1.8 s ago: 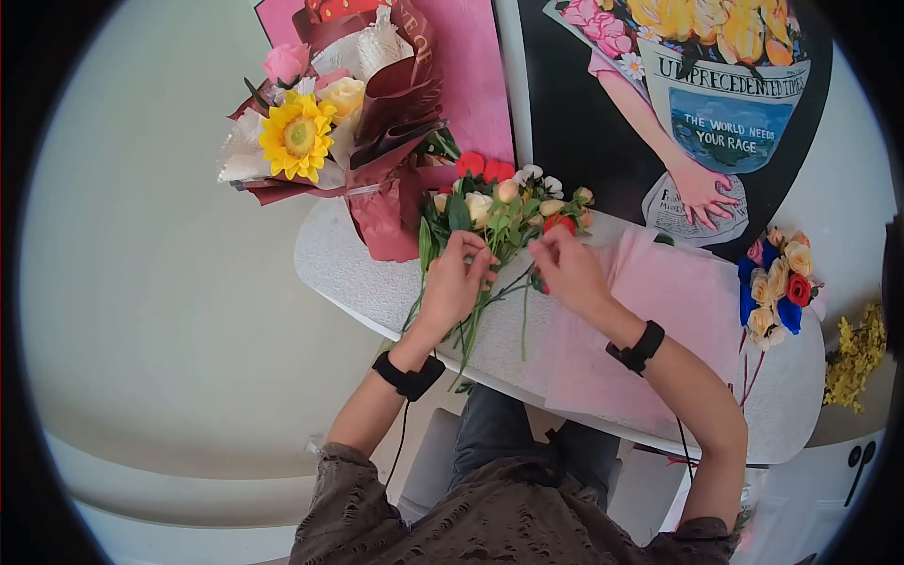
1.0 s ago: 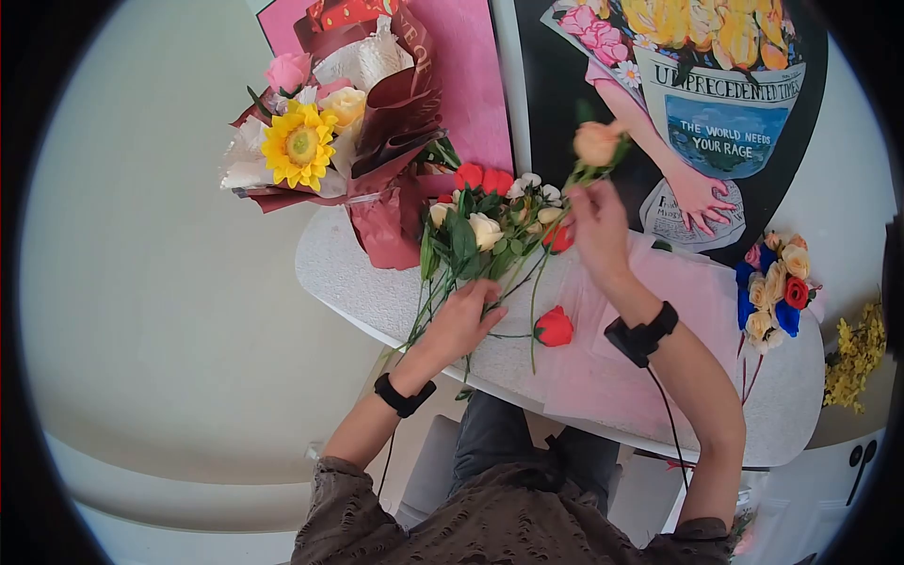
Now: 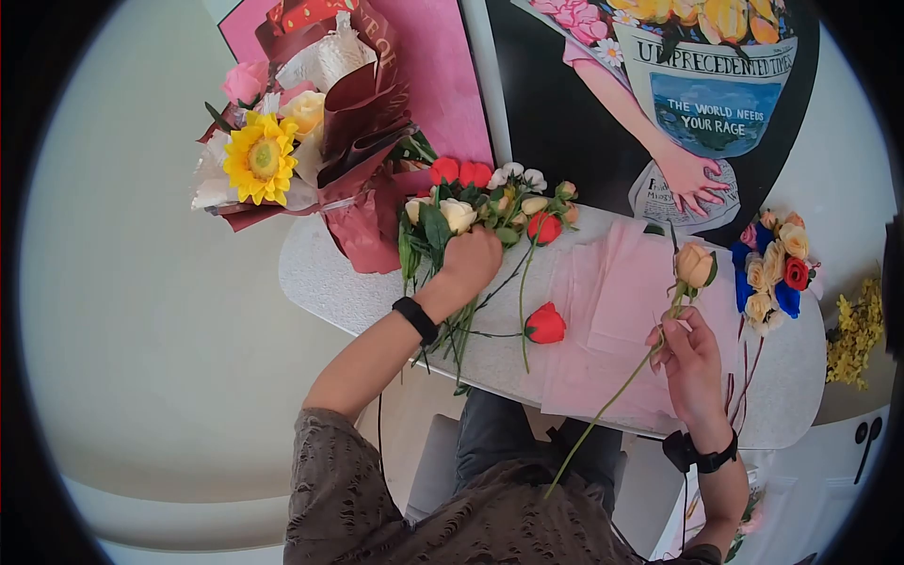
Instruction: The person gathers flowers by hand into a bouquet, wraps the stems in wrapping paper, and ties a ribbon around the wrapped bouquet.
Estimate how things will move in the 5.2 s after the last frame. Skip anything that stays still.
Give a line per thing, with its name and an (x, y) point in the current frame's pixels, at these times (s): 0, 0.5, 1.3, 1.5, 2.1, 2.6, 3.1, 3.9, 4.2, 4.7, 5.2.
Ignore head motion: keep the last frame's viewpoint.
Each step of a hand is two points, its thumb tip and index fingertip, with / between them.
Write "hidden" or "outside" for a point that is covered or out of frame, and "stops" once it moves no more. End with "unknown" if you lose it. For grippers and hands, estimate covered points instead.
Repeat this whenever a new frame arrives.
bunch of peach and white roses: (692, 270) (684, 264) (663, 307) (671, 300) (654, 290) (624, 333) (588, 364) (620, 196) (552, 242) (539, 341) (609, 354)
peach rosebud sprig: (565, 202) (565, 202) (565, 202) (565, 202) (541, 186) (528, 354) (559, 291) (503, 282) (435, 285) (444, 336) (501, 355)
left hand: (487, 249)/(482, 242) (532, 240)/(525, 239) (552, 287)/(547, 276) (539, 255)/(525, 251) (521, 311)/(541, 299) (542, 388)/(553, 367) (536, 404)/(546, 390) (489, 386)/(502, 377) (464, 381)/(470, 367) (511, 383)/(508, 372) (531, 396)/(525, 385)
right hand: (673, 318)/(667, 321) (664, 326)/(655, 325) (634, 349)/(630, 334) (638, 341)/(635, 318) (615, 351)/(606, 329) (580, 375)/(580, 354) (552, 405)/(569, 384) (597, 257)/(590, 244) (552, 286)/(546, 271) (523, 402)/(522, 382) (570, 392)/(571, 376)

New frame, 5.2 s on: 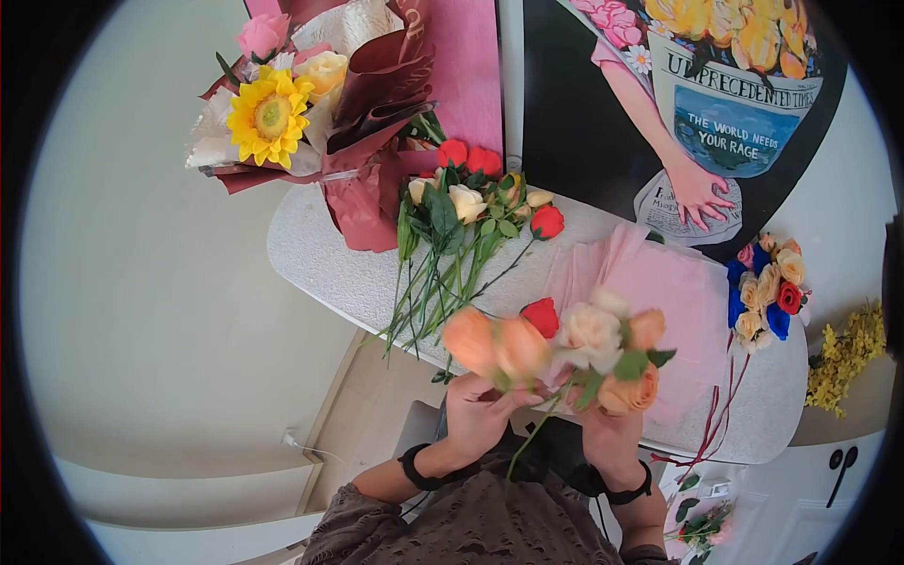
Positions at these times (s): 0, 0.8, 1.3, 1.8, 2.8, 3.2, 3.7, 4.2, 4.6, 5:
bunch of peach and white roses: (613, 356) (672, 348) (672, 344) (670, 338) (667, 338) (666, 370) (596, 395) (577, 400) (583, 409) (593, 406)
peach rosebud sprig: (497, 347) (587, 236) stops
yellow tulip: (514, 182) (514, 182) (507, 162) (534, 183) stops
cream tulip: (538, 198) (538, 198) (526, 163) (587, 190) (602, 210) stops
red rose: (540, 316) (540, 316) (548, 318) (527, 345) stops
left hand: (529, 392)/(524, 380) (487, 266)/(474, 256) (493, 249)/(482, 244) (524, 266)/(518, 244) (501, 260)/(498, 251) (544, 392)/(550, 386) (535, 424)/(541, 400) (550, 407)/(550, 390) (552, 420)/(554, 396) (557, 419)/(558, 394)
right hand: (570, 391)/(573, 375) (634, 383)/(625, 369) (633, 381)/(626, 366) (631, 378)/(624, 363) (628, 374)/(613, 363) (615, 389)/(626, 349) (609, 406)/(579, 379) (592, 427)/(580, 398) (578, 428)/(574, 398) (576, 444)/(576, 416)

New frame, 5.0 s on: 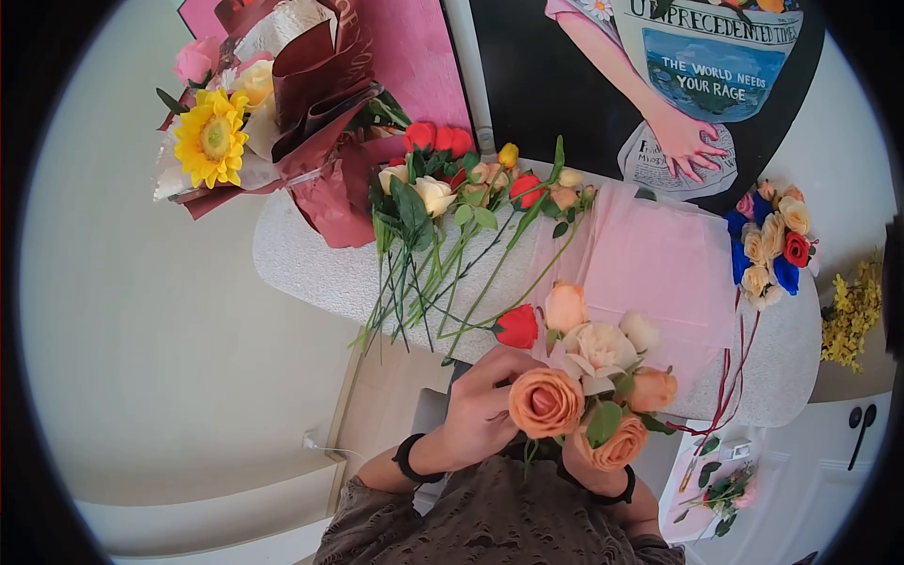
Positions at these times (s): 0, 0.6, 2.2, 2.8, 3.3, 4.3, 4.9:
bunch of peach and white roses: (588, 388) (569, 389) (636, 355) (592, 418) (659, 376) (667, 361) (668, 354)
yellow tulip: (507, 155) (507, 155) (532, 95) (616, 319) (552, 119) (591, 195) (591, 195)
pale pink tulip: hidden hidden hidden hidden hidden (491, 89) (516, 89)
left hand: (548, 406)/(545, 380) (542, 392)/(523, 366) (469, 231)/(459, 229) (530, 410)/(532, 396) (500, 266)/(500, 253) (480, 190)/(474, 191) (500, 234)/(490, 230)
right hand: (575, 429)/(572, 399) (560, 416)/(558, 389) (584, 387)/(576, 359) (600, 379)/(570, 351) (589, 396)/(576, 386) (600, 386)/(590, 368) (605, 380)/(599, 357)

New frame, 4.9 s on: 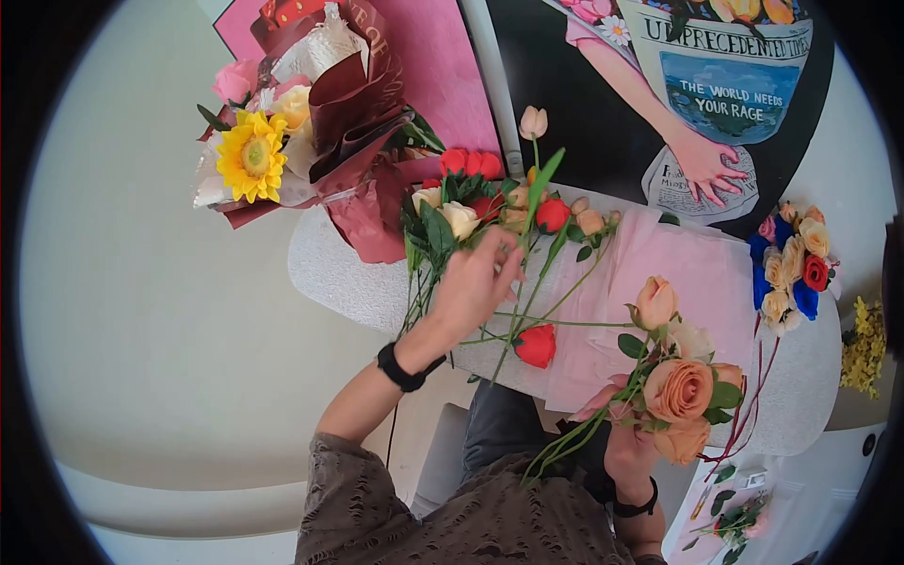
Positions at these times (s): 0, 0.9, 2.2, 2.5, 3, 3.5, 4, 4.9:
bunch of peach and white roses: (677, 379) (686, 376) (684, 367) (684, 364) (686, 371) (612, 429) (596, 411) (554, 410)
pale pink tulip: (533, 123) (534, 191) (534, 191) (565, 164) (576, 199) stops
left hand: (522, 258)/(513, 254) (525, 259)/(517, 247) (504, 257)/(489, 253) (503, 229)/(497, 225) (515, 213)/(512, 202) (498, 353)/(495, 295) (504, 402)/(493, 373) (509, 453)/(510, 424)
right hand: (613, 402)/(610, 379) (618, 406)/(619, 373) (617, 398)/(616, 371) (618, 397)/(621, 368) (622, 399)/(619, 370) (618, 444)/(621, 419) (581, 436)/(578, 417) (544, 461)/(549, 442)

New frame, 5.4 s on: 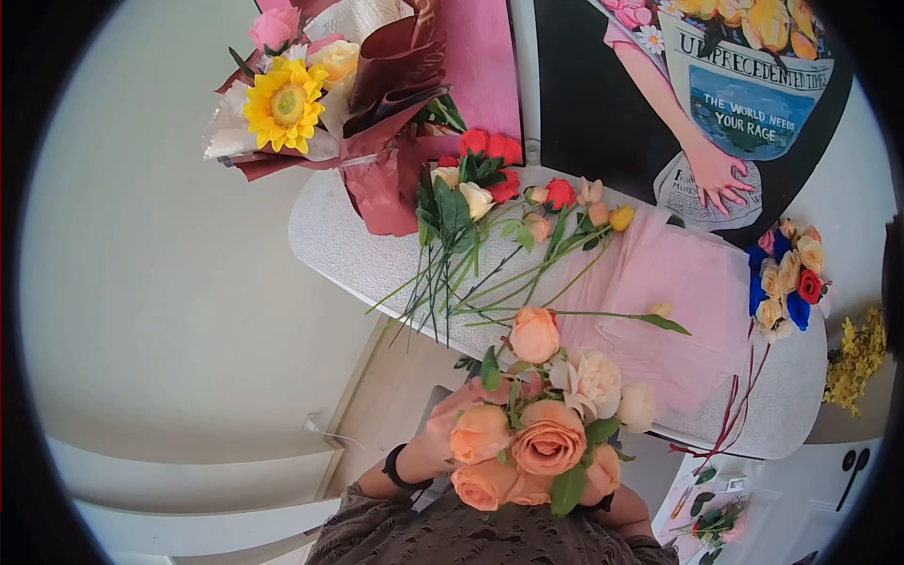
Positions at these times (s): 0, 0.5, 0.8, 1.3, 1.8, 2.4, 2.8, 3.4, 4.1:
bunch of peach and white roses: (544, 424) (496, 391) (492, 385) (489, 383) (496, 415) (502, 376) (463, 387) (471, 376) (421, 349)
left hand: (498, 436)/(507, 407) (494, 422)/(492, 393) (485, 395)/(475, 368) (460, 391)/(448, 371) (478, 421)/(472, 386) (475, 420)/(477, 378) (431, 424)/(425, 376) (442, 418)/(449, 392) (440, 397)/(446, 375)
right hand: (594, 479)/(584, 465) (528, 415)/(520, 375) (500, 422)/(489, 402) (492, 424)/(492, 403) (494, 447)/(488, 432) (487, 438)/(478, 420) (457, 451)/(445, 419) (460, 432)/(446, 410) (447, 417)/(442, 377)

